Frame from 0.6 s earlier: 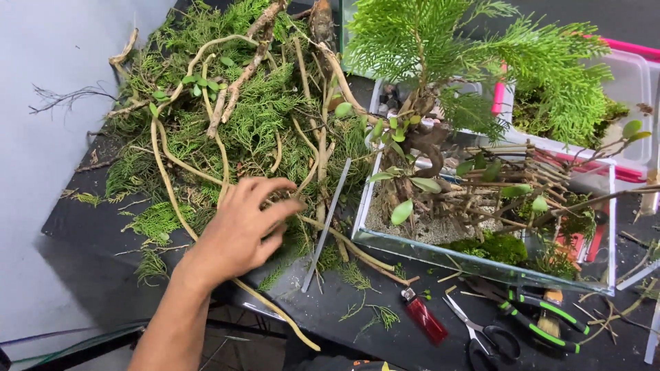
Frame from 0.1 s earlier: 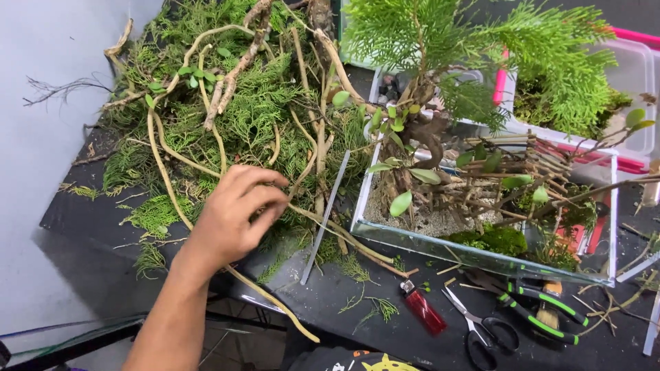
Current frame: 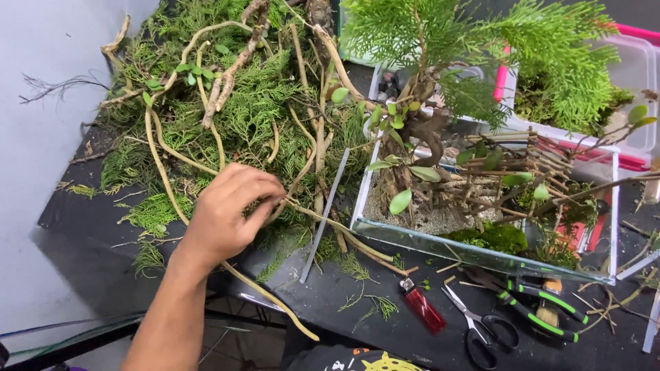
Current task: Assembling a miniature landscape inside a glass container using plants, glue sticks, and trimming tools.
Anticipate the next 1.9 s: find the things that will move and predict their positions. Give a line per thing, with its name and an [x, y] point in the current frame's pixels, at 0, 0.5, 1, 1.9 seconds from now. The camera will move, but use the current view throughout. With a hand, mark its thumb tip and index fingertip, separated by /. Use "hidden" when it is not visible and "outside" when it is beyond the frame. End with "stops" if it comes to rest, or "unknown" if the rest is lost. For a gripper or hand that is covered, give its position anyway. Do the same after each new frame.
translucent glue stick: [324, 215] [324, 215] [324, 215] [314, 232]
left hand: [275, 199]/[283, 195] [261, 207]/[262, 197] [298, 183]/[286, 168] [340, 194]/[323, 171]

